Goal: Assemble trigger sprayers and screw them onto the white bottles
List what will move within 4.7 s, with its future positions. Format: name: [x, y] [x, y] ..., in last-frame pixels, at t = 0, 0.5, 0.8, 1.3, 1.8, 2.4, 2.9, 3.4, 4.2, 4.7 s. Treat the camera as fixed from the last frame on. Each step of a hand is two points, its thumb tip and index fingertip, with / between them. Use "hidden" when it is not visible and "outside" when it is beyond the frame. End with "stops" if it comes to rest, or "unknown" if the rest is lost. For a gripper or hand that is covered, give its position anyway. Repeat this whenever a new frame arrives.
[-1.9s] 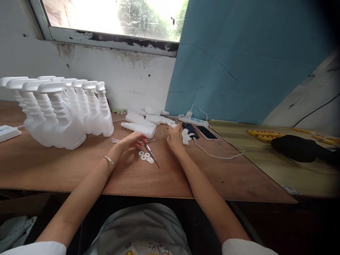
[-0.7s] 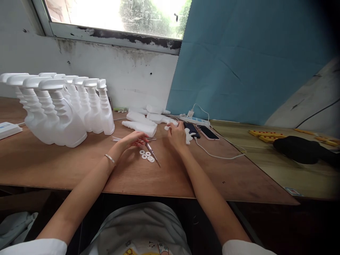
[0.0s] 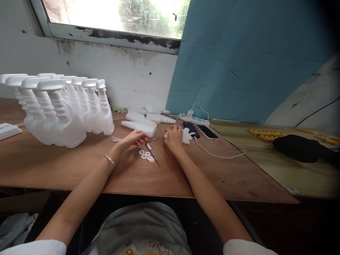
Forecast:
white plastic spray bottle: [107, 115] [107, 115] [106, 113] [117, 109] [145, 128] [141, 131] [144, 124] [141, 127] [162, 123] [170, 121]
white trigger sprayer head: [101, 84] [101, 84] [101, 84] [111, 74] [180, 126] [179, 129] [179, 129] [177, 131] [240, 132] [220, 131]
thin translucent dip tube: hidden hidden hidden hidden hidden hidden hidden hidden [209, 121] [216, 115]
left hand: [147, 136]/[147, 137] [114, 119]/[105, 113] [114, 126]/[104, 124] [121, 123]/[114, 122] [134, 135]/[134, 125] [126, 124]/[128, 123] [126, 129]/[125, 112] [125, 122]/[127, 121] unknown
right hand: [169, 136]/[166, 131] [153, 138]/[150, 138] [150, 140]/[147, 141] [148, 136]/[149, 130] [174, 121]/[169, 121] [169, 124]/[167, 123] [173, 121]/[167, 122] [171, 123]/[164, 123] [229, 119]/[226, 121] [205, 121]/[210, 122]

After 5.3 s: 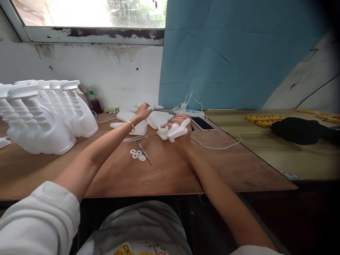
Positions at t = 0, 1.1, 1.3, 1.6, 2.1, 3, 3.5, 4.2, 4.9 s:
white trigger sprayer head: [178, 130] [123, 135] [123, 135] [124, 136] [123, 139] [100, 124] [88, 121] [110, 128] [110, 128]
small clear-handled screwdriver: [143, 152] [143, 152] [143, 152] [143, 152] [143, 152] [143, 152] [143, 152] [142, 152] [136, 145]
thin translucent dip tube: [184, 106] [139, 141] [139, 140] [141, 141] [146, 143] [112, 141] [116, 139] [107, 143] [107, 143]
left hand: [152, 112]/[150, 108] [128, 138]/[132, 134] [130, 140]/[132, 138] [131, 143]/[132, 141] [129, 149]/[133, 142] [102, 120]/[108, 119] [81, 113]/[89, 116] [114, 121]/[117, 124] [114, 122]/[116, 126]
right hand: [168, 124]/[171, 124] [131, 138]/[132, 140] [131, 141]/[133, 143] [133, 141]/[134, 142] [133, 144]/[135, 149] [128, 140]/[126, 142] [110, 143]/[107, 144] [138, 140]/[142, 141] [139, 143]/[138, 138]

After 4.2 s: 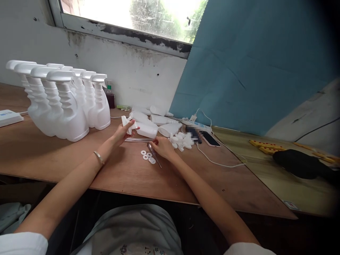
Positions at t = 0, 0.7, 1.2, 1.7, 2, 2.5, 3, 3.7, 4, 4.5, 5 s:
white trigger sprayer head: [129, 125] [129, 125] [126, 123] [128, 122] [140, 130] [143, 134] [143, 136] [146, 143] stops
small clear-handled screwdriver: [154, 154] [149, 146] [150, 145] [152, 145] [154, 144] [170, 138] [165, 151] [169, 156] [172, 152] [167, 153] [172, 145]
left hand: [135, 119]/[135, 122] [135, 120]/[134, 124] [130, 117]/[130, 121] [133, 118]/[133, 123] [148, 129]/[146, 129] [147, 128]/[143, 134] [149, 131]/[143, 138] [152, 138]/[146, 145] [154, 138]/[151, 145] stops
right hand: [151, 142]/[154, 144] [151, 144]/[150, 139] [142, 142]/[144, 141] [144, 144]/[145, 141] [160, 140]/[159, 142] [174, 130]/[164, 134] [162, 148]/[155, 148] [153, 143]/[156, 148] [156, 140]/[161, 147] [154, 141]/[159, 149] [157, 136]/[162, 145]

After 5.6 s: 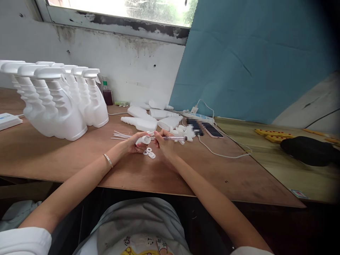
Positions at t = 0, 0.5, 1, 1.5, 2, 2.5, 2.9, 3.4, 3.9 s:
small clear-handled screwdriver: [171, 138] [169, 137] [165, 149] [163, 149] [169, 139] [169, 138] [164, 150] [169, 138] [169, 136]

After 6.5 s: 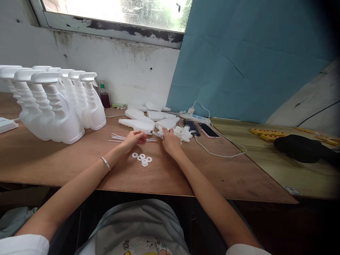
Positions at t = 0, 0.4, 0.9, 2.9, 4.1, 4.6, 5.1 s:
white plastic spray bottle: [96, 110] [96, 110] [96, 110] [141, 123] [125, 99] [131, 101] [136, 103]
white trigger sprayer head: [161, 132] [166, 133] [167, 138] stops
white trigger sprayer head: [88, 76] [88, 76] [88, 76] [182, 127] [223, 111] [189, 98] [178, 88]
small clear-handled screwdriver: [158, 135] [154, 137] [144, 151] [150, 148] stops
thin translucent dip tube: hidden hidden hidden hidden [200, 89] [201, 79] [185, 84]
left hand: [147, 135]/[146, 137] [144, 135]/[145, 137] [133, 126]/[129, 123] [144, 132]/[141, 116] [116, 93]/[120, 98] unknown
right hand: [166, 137]/[164, 129] [165, 138]/[165, 130] [154, 149]/[150, 144] unknown

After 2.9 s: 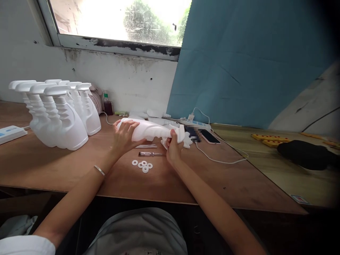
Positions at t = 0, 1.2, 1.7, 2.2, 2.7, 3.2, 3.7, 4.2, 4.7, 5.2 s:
white plastic spray bottle: [141, 130] [127, 107] [133, 109] [137, 111] stops
white trigger sprayer head: [179, 134] [217, 119] [185, 107] [174, 99] [169, 129] [168, 139] [165, 142] [165, 140] [165, 140] [168, 139]
thin translucent dip tube: hidden [197, 98] [197, 89] [182, 93] [150, 123] [134, 138] [133, 139] [138, 140] [138, 138] [128, 144]
left hand: [144, 138]/[142, 124] [118, 102]/[122, 106] unknown

